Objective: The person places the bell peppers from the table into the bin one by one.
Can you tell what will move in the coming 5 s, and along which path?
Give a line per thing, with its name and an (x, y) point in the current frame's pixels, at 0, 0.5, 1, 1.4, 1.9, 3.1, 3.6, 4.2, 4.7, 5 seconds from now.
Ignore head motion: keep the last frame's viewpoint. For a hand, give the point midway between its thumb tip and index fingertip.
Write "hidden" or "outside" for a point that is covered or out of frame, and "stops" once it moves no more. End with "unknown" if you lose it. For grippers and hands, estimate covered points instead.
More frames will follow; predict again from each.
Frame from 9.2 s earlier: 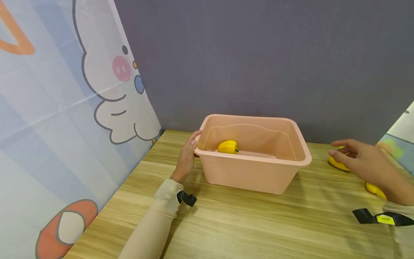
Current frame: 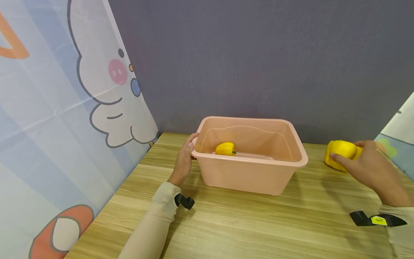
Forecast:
yellow bell pepper: (343, 154) (339, 152) (335, 149) (333, 147) (331, 144) (316, 138) (304, 139) (298, 135) (294, 133) (291, 133)
right hand: (356, 151) (351, 149) (345, 147) (343, 147) (341, 144) (326, 139) (313, 138) (306, 135) (298, 129) (294, 128)

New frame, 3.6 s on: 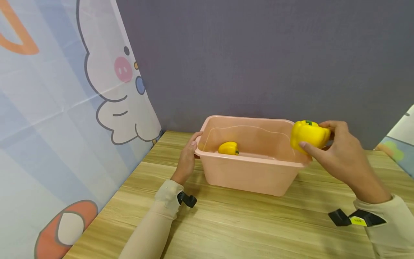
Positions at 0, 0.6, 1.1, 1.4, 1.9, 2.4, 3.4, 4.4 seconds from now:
yellow bell pepper: (309, 137) (303, 133) (299, 131) (296, 131) (290, 133) (288, 136) (284, 134) (278, 132)
right hand: (318, 136) (311, 133) (303, 127) (299, 126) (291, 129) (286, 130) (281, 128) (274, 126)

